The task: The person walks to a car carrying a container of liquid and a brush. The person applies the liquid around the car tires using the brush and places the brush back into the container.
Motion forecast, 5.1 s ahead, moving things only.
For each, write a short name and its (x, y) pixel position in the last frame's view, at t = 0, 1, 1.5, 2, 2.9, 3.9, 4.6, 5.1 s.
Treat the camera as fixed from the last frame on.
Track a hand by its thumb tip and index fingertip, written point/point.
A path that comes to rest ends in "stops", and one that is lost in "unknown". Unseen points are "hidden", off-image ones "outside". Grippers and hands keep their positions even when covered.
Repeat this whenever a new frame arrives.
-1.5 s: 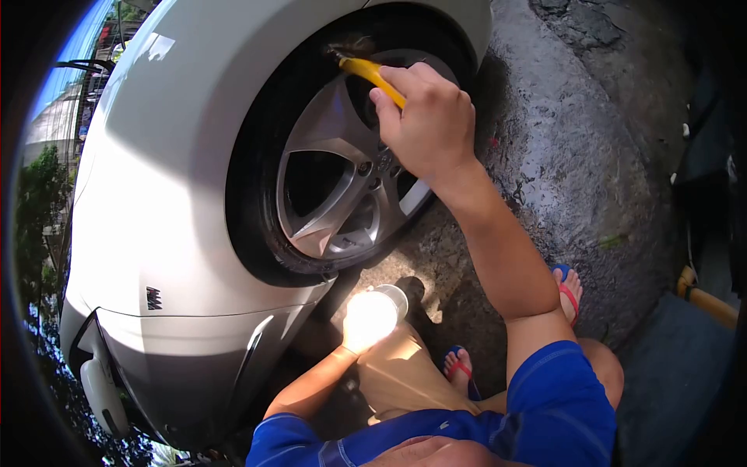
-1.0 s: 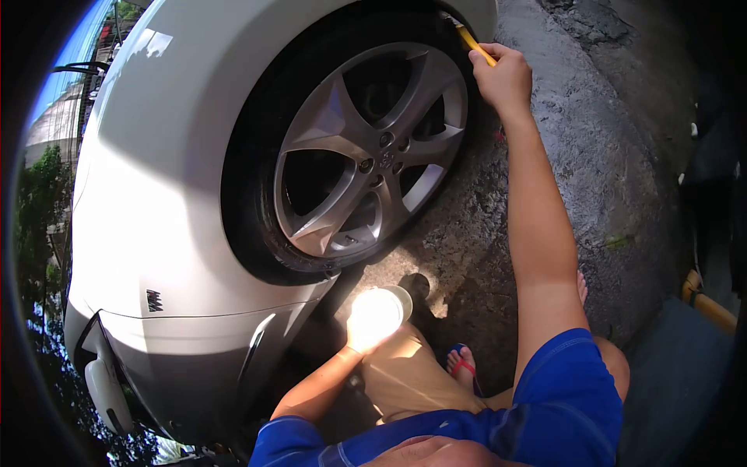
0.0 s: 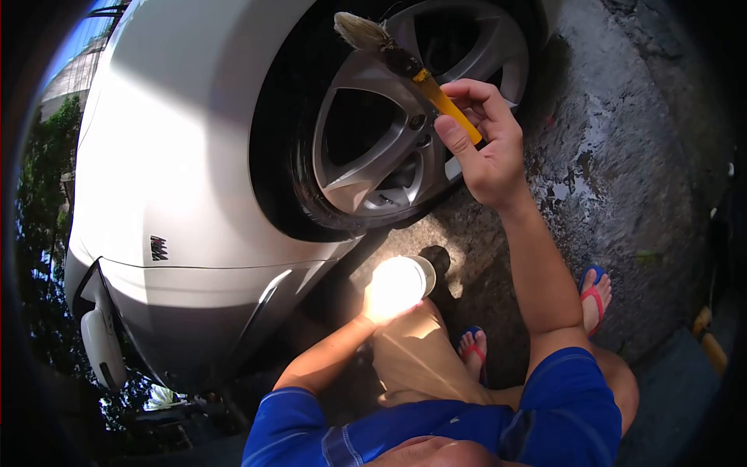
yellow-handled paintbrush: (423, 79) (366, 187) (345, 241) (352, 235) (551, 51) (557, 87) (549, 96) (507, 162)
white plastic container: (404, 280) (396, 285) (397, 282) (399, 278) (397, 283) (398, 285) (391, 289) (395, 294)
left hand: (420, 305)/(404, 266) (414, 307)/(396, 273) (415, 310)/(400, 270) (418, 304)/(403, 267) (417, 307)/(404, 272) (419, 311)/(401, 269) (408, 314)/(393, 284) (416, 315)/(396, 276)
right hand: (439, 124)/(443, 86) (337, 178)/(347, 165) (342, 222)/(319, 182) (358, 227)/(354, 211) (523, 55)/(527, 46) (562, 92)/(565, 98) (550, 106)/(554, 104) (510, 167)/(513, 169)

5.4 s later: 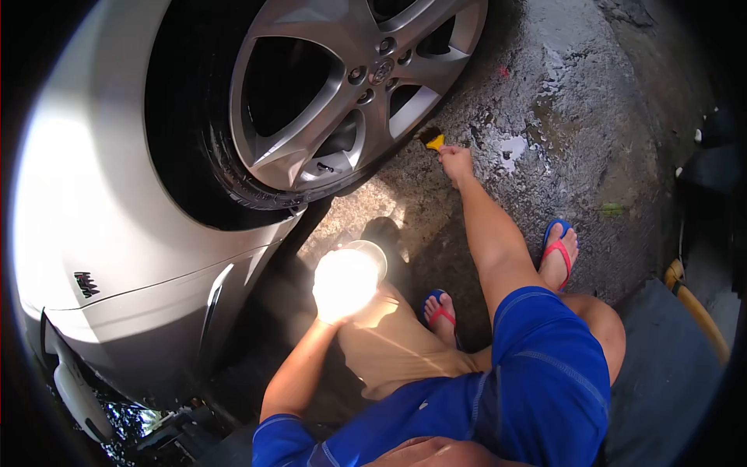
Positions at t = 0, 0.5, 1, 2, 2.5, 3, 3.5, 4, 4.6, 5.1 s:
yellow-handled paintbrush: (435, 142) (361, 194) (322, 214) (298, 225) (337, 264) (333, 264) (294, 217) (266, 214) (352, 205) (441, 135)
white plastic container: (351, 272) (337, 280) (330, 283) (340, 265) (337, 250) (335, 252) (314, 264) (307, 275) (311, 275) (309, 281)
left hand: (374, 288)/(356, 258) (350, 292)/(330, 269) (312, 287)/(314, 257) (357, 286)/(329, 247) (347, 270)/(308, 242) (344, 273)/(305, 244) (343, 282)/(316, 261) (337, 289)/(318, 274) (338, 288)/(313, 268) (340, 289)/(305, 268)
right hand: (439, 147)/(438, 153) (365, 195)/(368, 205) (334, 221)/(336, 227) (315, 230)/(318, 220) (377, 271)/(363, 258) (362, 268)/(356, 256) (328, 224)/(311, 214) (302, 225)/(283, 210) (377, 210)/(375, 197) (447, 145)/(452, 134)

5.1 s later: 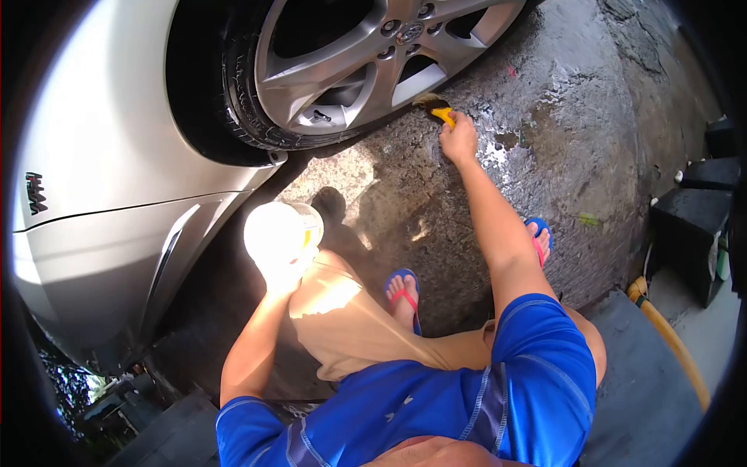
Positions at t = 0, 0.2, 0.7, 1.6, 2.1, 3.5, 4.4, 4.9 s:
yellow-handled paintbrush: (441, 113) (413, 127) (464, 99) (519, 61) (482, 97) outside (473, 96) (390, 140)
white plastic container: (284, 233) (282, 230) (287, 228) (310, 206) (321, 199) (322, 196) (328, 194) (319, 203)
left hand: (317, 247)/(282, 218) (317, 247)/(275, 214) (322, 245)/(284, 213) (340, 224)/(300, 186) (352, 218)/(309, 177) (347, 220)/(317, 178) (355, 223)/(325, 178) (347, 228)/(325, 194)
right hand: (446, 124)/(452, 115) (420, 140)/(423, 133) (468, 110)/(472, 101) (517, 75)/(525, 66) (482, 112)/(487, 102) (599, 13)/outside (477, 103)/(469, 113) (399, 142)/(394, 154)

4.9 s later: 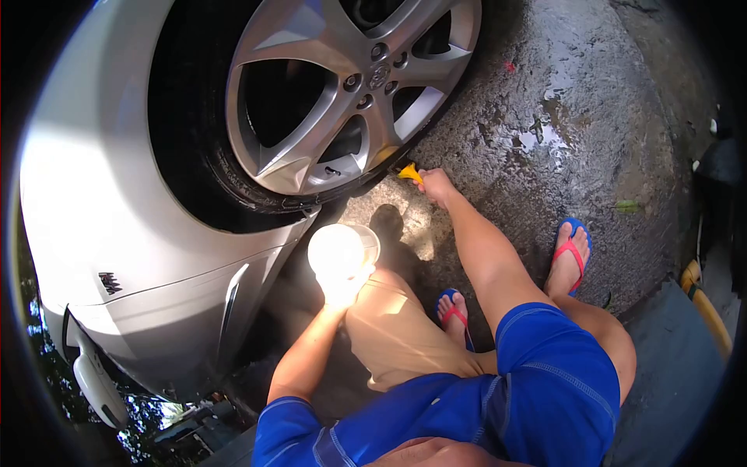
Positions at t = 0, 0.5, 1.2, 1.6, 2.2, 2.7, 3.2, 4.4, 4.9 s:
yellow-handled paintbrush: (409, 172) (364, 199) (325, 216) (262, 198) (239, 67) (224, 175) outside hidden hidden
white plastic container: (343, 250) (332, 253) (331, 255) (322, 260) (334, 249) (339, 246) (337, 250) outside hidden
left hand: (373, 267)/(347, 241) (354, 273)/(337, 257) (354, 273)/(334, 255) (341, 265)/(327, 247) (357, 264)/(339, 244) (365, 265)/(354, 255) (364, 270)/(350, 256) outside unknown
right hand: (418, 172)/(416, 183) (371, 206)/(379, 216) (349, 221)/(358, 228) (294, 216)/(279, 215) (268, 77)/(279, 102) (279, 190)/(243, 156) outside unknown

